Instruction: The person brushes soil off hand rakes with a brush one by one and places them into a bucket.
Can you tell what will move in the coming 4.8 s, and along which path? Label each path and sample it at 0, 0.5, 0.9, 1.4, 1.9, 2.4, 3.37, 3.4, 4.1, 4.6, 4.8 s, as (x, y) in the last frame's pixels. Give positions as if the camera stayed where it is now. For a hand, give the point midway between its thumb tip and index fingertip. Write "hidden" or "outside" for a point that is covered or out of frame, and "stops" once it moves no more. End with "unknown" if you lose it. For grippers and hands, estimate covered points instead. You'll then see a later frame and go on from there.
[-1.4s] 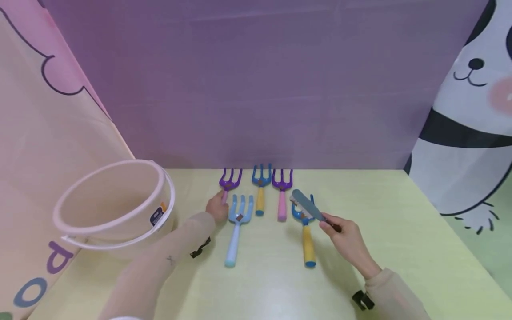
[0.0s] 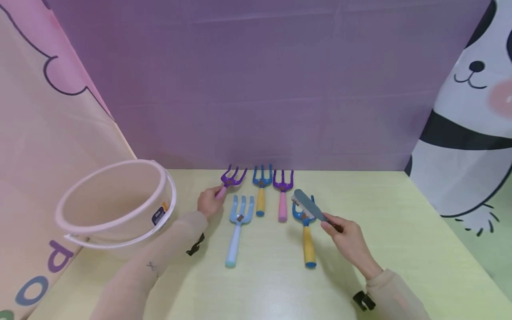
purple hand rake with pink handle: (226, 186) (231, 179) (238, 191) (255, 201) (264, 211) (269, 215) (268, 213) (268, 213) (262, 212) (258, 196) (256, 194)
gray-blue brush with dark handle: (314, 210) (314, 209) (314, 210) (313, 209) (305, 212) (297, 215) (296, 213) (296, 213) (307, 208) (314, 203) (313, 204)
left hand: (225, 190) (228, 186) (234, 197) (247, 209) (256, 220) (260, 224) (261, 221) (261, 221) (256, 221) (251, 205) (250, 202)
right hand: (323, 218) (323, 218) (323, 218) (321, 217) (314, 220) (307, 222) (308, 220) (308, 220) (317, 216) (321, 213) (321, 213)

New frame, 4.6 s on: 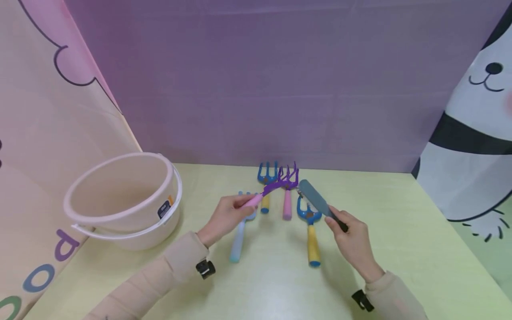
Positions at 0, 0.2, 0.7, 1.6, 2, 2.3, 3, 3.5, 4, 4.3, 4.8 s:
purple hand rake with pink handle: (264, 193) (262, 191) (262, 192) (271, 202) (275, 202) (275, 200) (274, 202) (271, 201) (260, 197) (255, 192) (248, 191)
gray-blue brush with dark handle: (320, 203) (319, 203) (320, 205) (309, 204) (305, 202) (302, 202) (303, 199) (304, 198) (312, 198) (317, 199) (325, 198)
left hand: (257, 202) (256, 199) (256, 201) (263, 210) (267, 210) (269, 207) (268, 208) (264, 208) (255, 206) (250, 201) (243, 200)
right hand: (328, 212) (327, 213) (328, 214) (318, 213) (313, 211) (311, 211) (312, 208) (312, 208) (319, 208) (324, 209) (332, 209)

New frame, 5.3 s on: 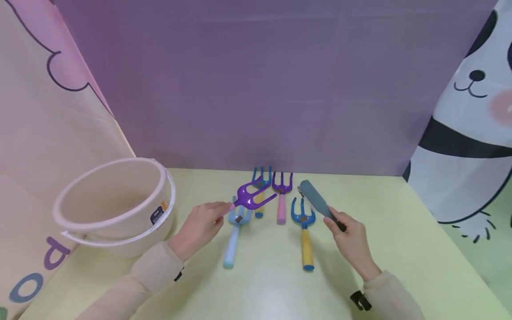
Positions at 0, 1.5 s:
purple hand rake with pink handle: (236, 204) (122, 151)
left hand: (230, 211) (115, 156)

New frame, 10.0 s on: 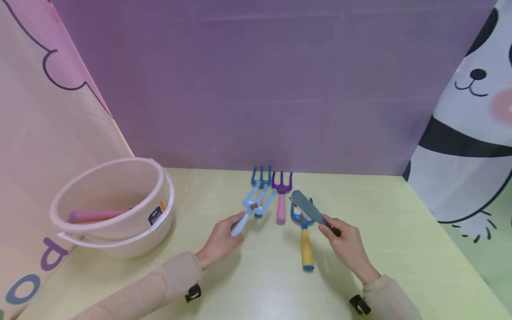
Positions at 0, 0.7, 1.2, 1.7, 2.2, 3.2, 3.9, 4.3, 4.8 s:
light blue hand rake: (246, 216) (258, 220) (263, 221) (263, 222) (266, 226) (263, 223) stops
gray-blue brush with dark handle: (312, 212) (302, 214) (294, 217) (292, 219) (292, 220) (290, 219) (293, 216) (295, 215) (298, 213)
left hand: (244, 224) (254, 228) (259, 230) (260, 231) (262, 235) (259, 231) stops
right hand: (321, 221) (312, 223) (305, 225) (304, 226) (306, 225) (303, 225) (304, 224) (305, 224) (308, 222)

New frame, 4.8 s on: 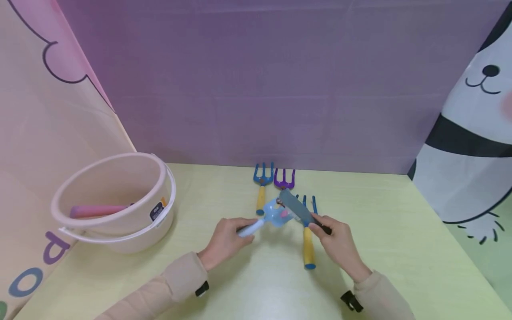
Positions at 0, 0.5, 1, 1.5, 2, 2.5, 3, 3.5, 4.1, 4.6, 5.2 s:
light blue hand rake: (262, 221) (255, 209) (251, 204) (250, 205) (254, 208) (260, 207) (260, 206) (257, 206) (257, 206) (249, 202) (238, 197)
gray-blue brush with dark handle: (301, 211) (310, 206) (310, 206) (310, 208) (303, 202) (290, 201) (287, 200) (286, 200) (292, 199) (297, 203) (311, 203)
left hand: (257, 228) (252, 216) (249, 210) (247, 213) (252, 215) (257, 214) (259, 213) (256, 213) (255, 213) (249, 208) (238, 202)
right hand: (310, 220) (320, 215) (319, 216) (319, 217) (311, 213) (299, 211) (296, 210) (296, 209) (300, 209) (306, 213) (320, 213)

